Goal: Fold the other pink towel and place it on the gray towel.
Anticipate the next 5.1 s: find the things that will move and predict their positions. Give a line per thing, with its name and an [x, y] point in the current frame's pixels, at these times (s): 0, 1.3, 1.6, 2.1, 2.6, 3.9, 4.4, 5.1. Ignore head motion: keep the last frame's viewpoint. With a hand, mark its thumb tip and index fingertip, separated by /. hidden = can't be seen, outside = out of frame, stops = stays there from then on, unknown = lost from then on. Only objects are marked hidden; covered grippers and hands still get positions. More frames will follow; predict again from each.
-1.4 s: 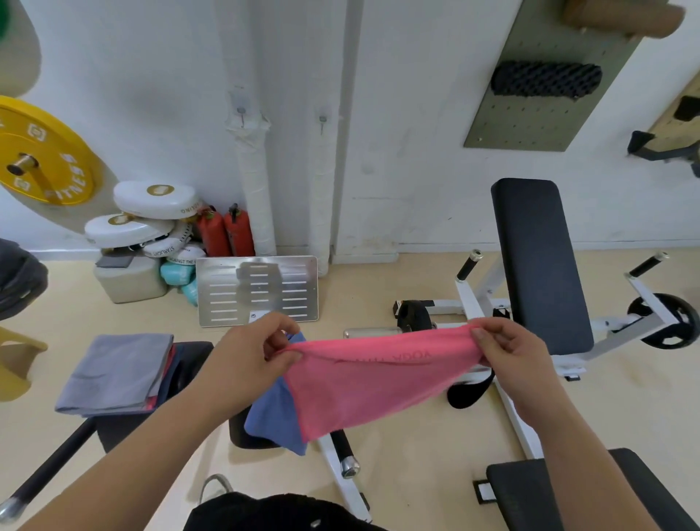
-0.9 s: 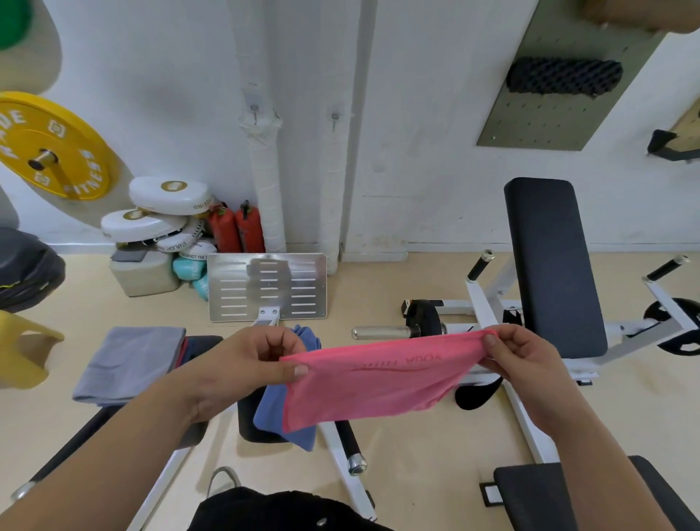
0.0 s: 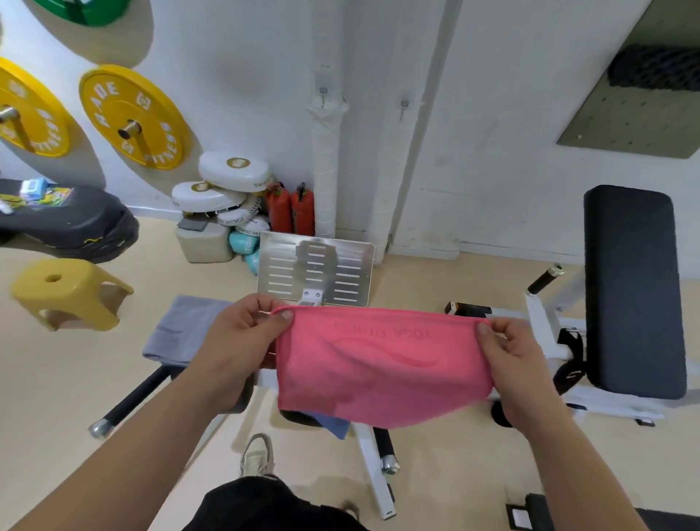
pink towel: [383, 365] [243, 251] [247, 248] [307, 266] [330, 268] [338, 271] [322, 275] [250, 298]
left hand: [287, 316]/[290, 318] [243, 251]/[256, 238] [249, 223]/[261, 206] [266, 304]/[261, 297] [265, 259]/[263, 253] [259, 287]/[262, 284] [246, 271]/[252, 257] [250, 262]/[248, 271]
right hand: [480, 324]/[473, 328] [257, 256]/[242, 233] [252, 237]/[246, 209] [348, 217]/[348, 223] [413, 237]/[413, 245] [410, 241]/[402, 238] [410, 248]/[406, 252] [264, 271]/[267, 274]

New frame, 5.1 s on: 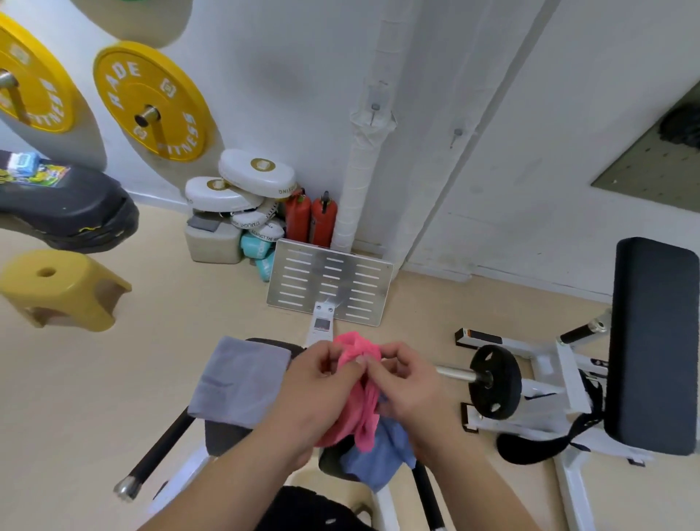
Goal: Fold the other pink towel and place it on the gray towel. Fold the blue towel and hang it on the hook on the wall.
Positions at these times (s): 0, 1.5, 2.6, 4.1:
pink towel: [357, 396] [257, 370] [246, 378] [240, 382]
blue towel: [383, 451] [383, 451] [383, 451] [396, 412]
left hand: [360, 355]/[357, 365] [228, 347]/[236, 351] [213, 393]/[228, 359] [345, 422]/[350, 402]
right hand: [367, 359]/[369, 362] [271, 362]/[277, 359] [248, 408]/[269, 357] [434, 403]/[430, 403]

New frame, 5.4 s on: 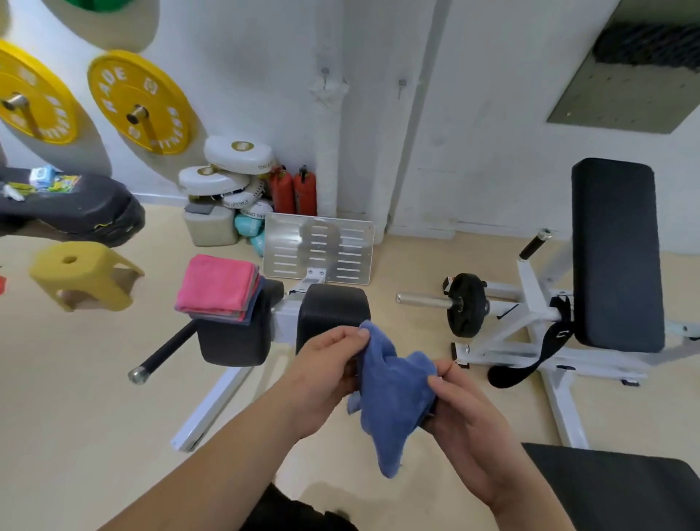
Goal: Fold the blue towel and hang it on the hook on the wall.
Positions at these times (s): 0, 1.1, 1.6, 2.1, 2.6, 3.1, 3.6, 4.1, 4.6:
blue towel: [390, 394] [92, 523] outside [199, 406] [131, 464] [107, 507] [99, 474] outside outside
left hand: [364, 333]/[380, 344] [45, 506]/[43, 482] outside [16, 530]/outside [13, 465]/[28, 477] [23, 476]/[31, 468] [14, 465]/[1, 455] [61, 491]/[55, 461] [54, 511]/[53, 486]
right hand: [420, 376]/[412, 381] [76, 480]/[60, 484] [52, 425]/[12, 440] [279, 296]/[280, 298] [155, 382]/[151, 383] [133, 459]/[81, 457] [105, 458]/[106, 456] [68, 487]/[48, 484] [94, 489]/[57, 483]

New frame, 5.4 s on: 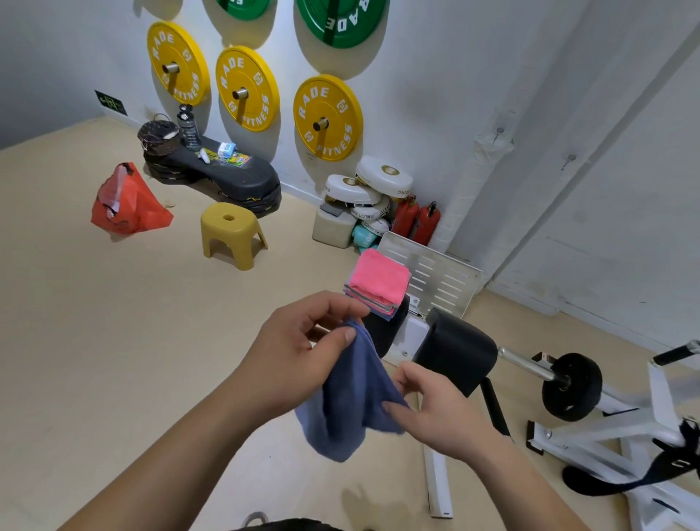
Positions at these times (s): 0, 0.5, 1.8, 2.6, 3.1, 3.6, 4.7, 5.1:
blue towel: [348, 392] [342, 364] [386, 326] [260, 366] [196, 323] [225, 243] [270, 137] [293, 107]
left hand: [343, 328]/[369, 313] [311, 292]/[327, 277] [286, 289]/[299, 293] [258, 331]/[267, 324] [199, 318]/[200, 296] [222, 217]/[229, 203] [239, 110]/[240, 128] [281, 100]/[280, 104]
right hand: [384, 405]/[394, 399] [402, 408]/[405, 419] [490, 294]/[484, 301] [270, 337]/[263, 338] [224, 324]/[183, 312] [225, 214]/[232, 215] [322, 122]/[321, 135] [319, 89]/[316, 97]

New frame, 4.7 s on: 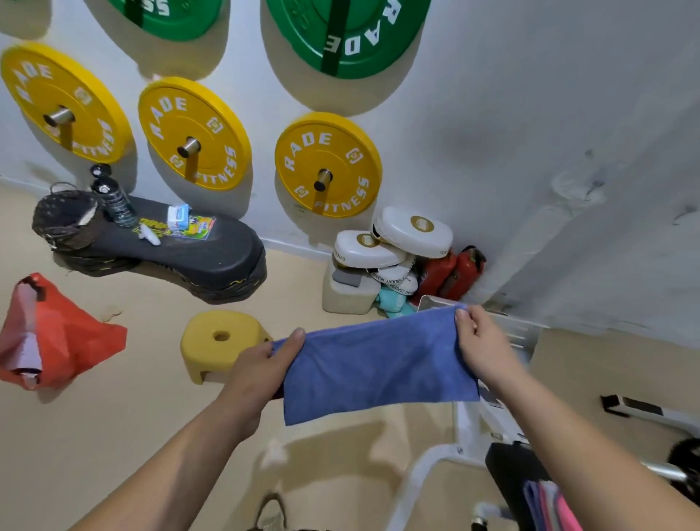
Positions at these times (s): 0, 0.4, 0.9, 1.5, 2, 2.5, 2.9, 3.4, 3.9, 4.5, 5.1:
blue towel: [377, 365] [398, 285] [513, 203] [633, 68] outside outside outside outside outside outside outside
left hand: [304, 330]/[307, 355] [362, 266]/[358, 272] [510, 177]/[518, 185] [620, 60]/[599, 73] outside outside outside outside outside outside outside
right hand: [460, 309]/[456, 326] [444, 248]/[441, 263] [516, 185]/[514, 193] [679, 54]/[667, 58] outside outside outside outside outside outside outside

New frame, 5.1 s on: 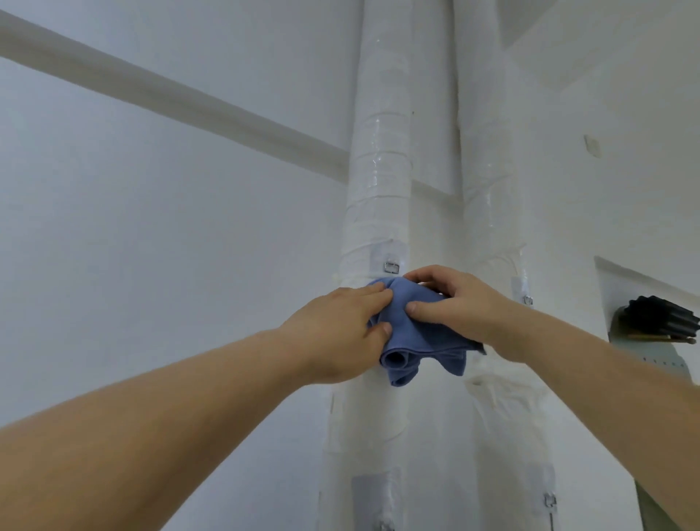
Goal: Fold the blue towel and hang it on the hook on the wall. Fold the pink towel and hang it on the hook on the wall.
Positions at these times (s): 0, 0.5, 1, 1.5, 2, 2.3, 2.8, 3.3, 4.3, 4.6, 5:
blue towel: [418, 328] [420, 327] [397, 360] hidden hidden hidden hidden hidden hidden hidden hidden
left hand: [386, 320]/[395, 309] [374, 287]/[377, 292] outside unknown
right hand: [409, 308]/[400, 286] [427, 282]/[407, 264] outside unknown

